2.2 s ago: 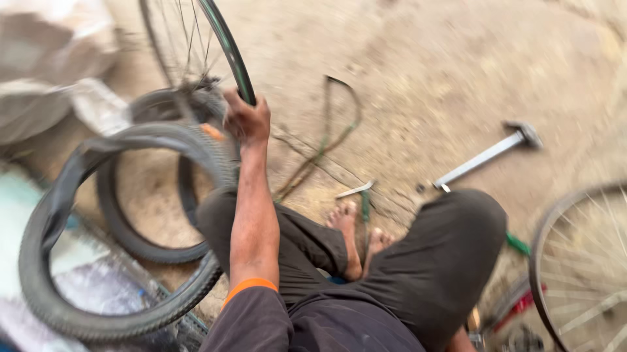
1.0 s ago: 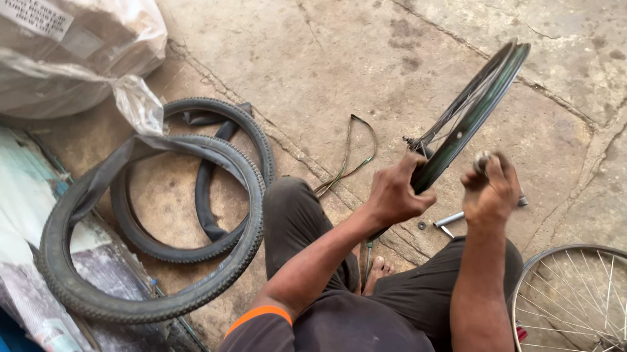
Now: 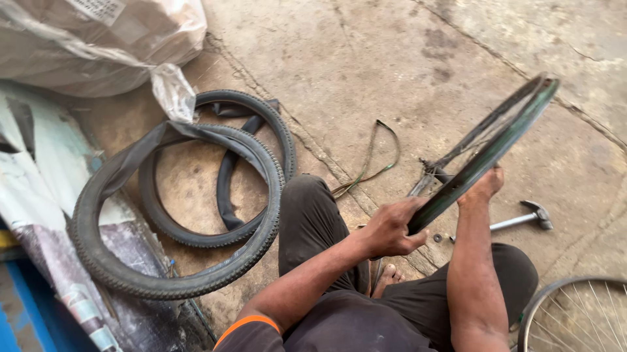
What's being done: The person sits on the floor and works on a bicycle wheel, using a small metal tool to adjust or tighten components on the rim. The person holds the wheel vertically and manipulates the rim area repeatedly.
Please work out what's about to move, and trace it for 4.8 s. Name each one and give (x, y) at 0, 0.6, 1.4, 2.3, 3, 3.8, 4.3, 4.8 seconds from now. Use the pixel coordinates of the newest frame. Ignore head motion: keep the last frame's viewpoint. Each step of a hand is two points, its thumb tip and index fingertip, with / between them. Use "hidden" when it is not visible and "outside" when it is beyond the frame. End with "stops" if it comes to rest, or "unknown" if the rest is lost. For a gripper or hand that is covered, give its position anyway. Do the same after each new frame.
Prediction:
black bicycle wheel with orange reflector: (460, 171) (468, 156) (473, 156) (502, 156) (502, 141) (522, 152) (500, 150) (483, 154)
small round metal spoke wrench: (491, 145) (503, 148) (492, 178) hidden hidden hidden hidden hidden
green rim tape strip: (488, 156) (483, 139) (501, 133) (556, 122) (553, 125) (593, 136) (525, 135) (506, 91)
left hand: (425, 230)/(430, 200) (396, 227)/(393, 199) (402, 196)/(406, 180) (441, 170)/(435, 143) (446, 172)/(436, 155) (451, 165)/(445, 168) (433, 142)/(434, 146) (448, 91)/(447, 89)
right hand: (490, 155)/(483, 155) (519, 145)/(508, 147) (508, 162)/(511, 162) (456, 171)/(452, 169) (461, 148)/(463, 141) (469, 169)/(455, 166) (467, 166)/(453, 168) (454, 179)/(442, 182)

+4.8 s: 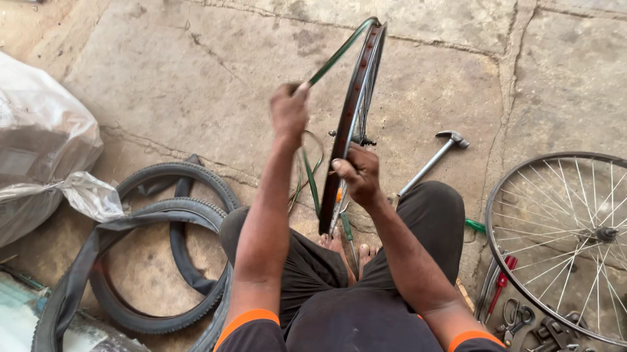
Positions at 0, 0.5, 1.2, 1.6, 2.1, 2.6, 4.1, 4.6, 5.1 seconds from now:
black bicycle wheel with orange reflector: (353, 129) (350, 125) (354, 106) (340, 110) (358, 96) (357, 111) (339, 135) (330, 132) (313, 125)
small round metal spoke wrench: hidden hidden (480, 118) (471, 87) hidden hidden (357, 161) (375, 170) (381, 155)
green rim tape strip: (318, 78) (250, 156) (86, 174) (124, 177) (148, 188) (164, 234) stops
left hand: (307, 90)/(308, 88) (198, 199)/(191, 204) (44, 188)/(42, 188) (75, 234)/(73, 234) (84, 263)/(79, 266) (331, 133)/(324, 115) (299, 198)/(274, 174) (336, 166)/(320, 145) (305, 143)/(287, 119)
right hand: (339, 160)/(337, 166) (372, 109)/(364, 113) (453, 81)/(441, 96) (438, 55)/(437, 77) (397, 43)/(394, 60) (372, 86)/(375, 100) (378, 118)/(368, 136) (375, 158)/(373, 155) (384, 149)/(385, 142)

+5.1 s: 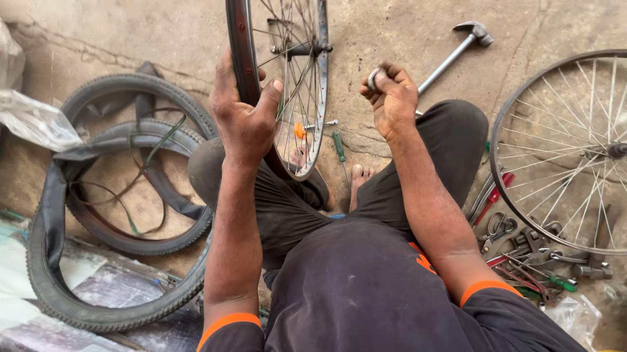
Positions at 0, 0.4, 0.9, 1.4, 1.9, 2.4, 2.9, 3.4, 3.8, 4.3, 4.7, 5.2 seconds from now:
black bicycle wheel with orange reflector: (284, 54) (308, 57) (310, 71) (305, 75) (319, 80) (351, 82) (372, 77) (345, 70) (337, 59) (316, 81) (324, 83) (292, 85)
small round metal spoke wrench: (376, 79) (368, 89) (378, 80) (378, 85) (366, 81) (370, 68) (374, 53) (378, 38) (331, 68) (296, 102) (304, 109) (328, 95)
left hand: (275, 80)/(246, 48) (316, 63)/(287, 26) (318, 75)/(295, 56) (301, 110)/(278, 85) (341, 125)/(323, 108) (365, 184)/(350, 160) (357, 194)/(344, 171) (345, 121)/(320, 72) (334, 122)/(309, 77) (295, 116)/(268, 83) (292, 118)/(281, 98) (239, 88)/(245, 81)
right hand: (380, 72)/(381, 61) (377, 84)/(374, 75) (384, 79)/(384, 78) (377, 85)/(385, 80) (376, 78)/(372, 75) (368, 50)/(356, 55) (389, 36)/(375, 42) (387, 32)/(380, 35) (337, 77)/(333, 74) (298, 108)/(295, 103) (306, 120)/(305, 111) (338, 75)/(332, 88)

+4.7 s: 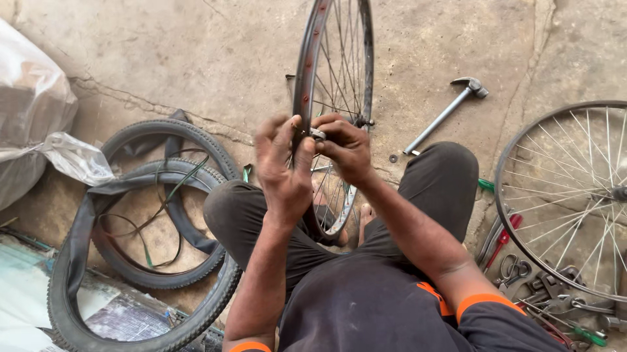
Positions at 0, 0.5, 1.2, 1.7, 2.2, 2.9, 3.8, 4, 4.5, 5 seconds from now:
black bicycle wheel with orange reflector: (335, 110) (307, 112) (350, 89) (360, 96) (357, 106) (355, 117) (336, 103) (350, 80) (351, 72) (362, 69)
small round metal spoke wrench: (317, 133) (340, 121) (372, 103) (375, 84) hidden hidden (373, 96) (382, 90) (372, 89) (363, 104)
left hand: (306, 141)/(297, 122) (261, 114)/(266, 108) (296, 106)/(301, 88) (325, 165)/(328, 140) (120, 271)/(131, 241) (246, 214)/(226, 201) (324, 138)/(322, 102) (334, 127)/(328, 87) (324, 102)/(323, 77) (364, 121)/(338, 71)
right hand: (319, 143)/(318, 134) (348, 103)/(343, 114) (387, 90)/(374, 92) (383, 72)/(377, 67) (370, 63)/(363, 62) (359, 83)/(359, 75) (374, 106)/(376, 99) (378, 106)/(384, 93) (375, 101)/(376, 87) (360, 103)/(357, 91)

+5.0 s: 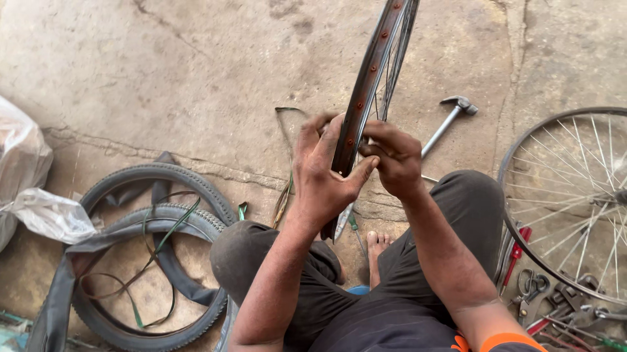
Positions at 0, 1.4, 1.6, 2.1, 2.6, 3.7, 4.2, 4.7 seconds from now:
black bicycle wheel with orange reflector: (367, 112) (359, 114) (357, 113) (363, 113) (355, 114) (366, 112) (352, 117) (357, 115)
left hand: (372, 162)/(343, 115) (378, 168)/(344, 113) (378, 169)/(344, 114) (377, 168)/(346, 114) (372, 163)/(341, 112) (377, 177)/(348, 112) (369, 166)/(336, 111) (374, 171)/(340, 113)
right hand: (363, 143)/(359, 130) (358, 148)/(361, 123) (362, 145)/(360, 135) (367, 133)/(356, 132) (359, 159)/(356, 142) (351, 129)/(343, 135) (356, 146)/(353, 133) (366, 137)/(351, 131)

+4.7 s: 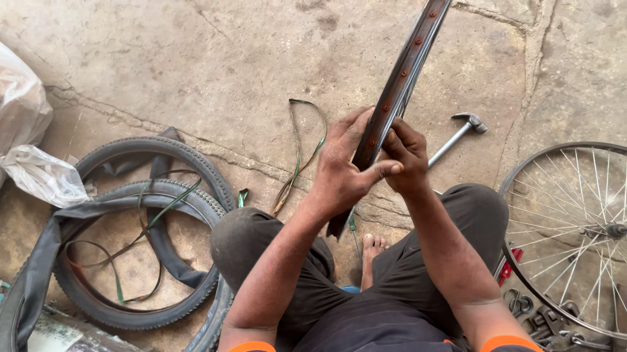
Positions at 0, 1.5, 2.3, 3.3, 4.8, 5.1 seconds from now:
black bicycle wheel with orange reflector: (390, 112) (385, 116) (378, 119) (381, 125) (392, 117) (387, 121)
left hand: (398, 170)/(374, 108) (405, 169)/(374, 111) (393, 164)/(370, 112) (389, 164)/(363, 107) (394, 171)/(369, 107) (391, 170)/(361, 109)
right hand: (391, 136)/(376, 129) (371, 138)/(379, 127) (374, 146)/(381, 144) (370, 149)/(370, 137) (378, 139)/(381, 131) (369, 149)/(366, 138)

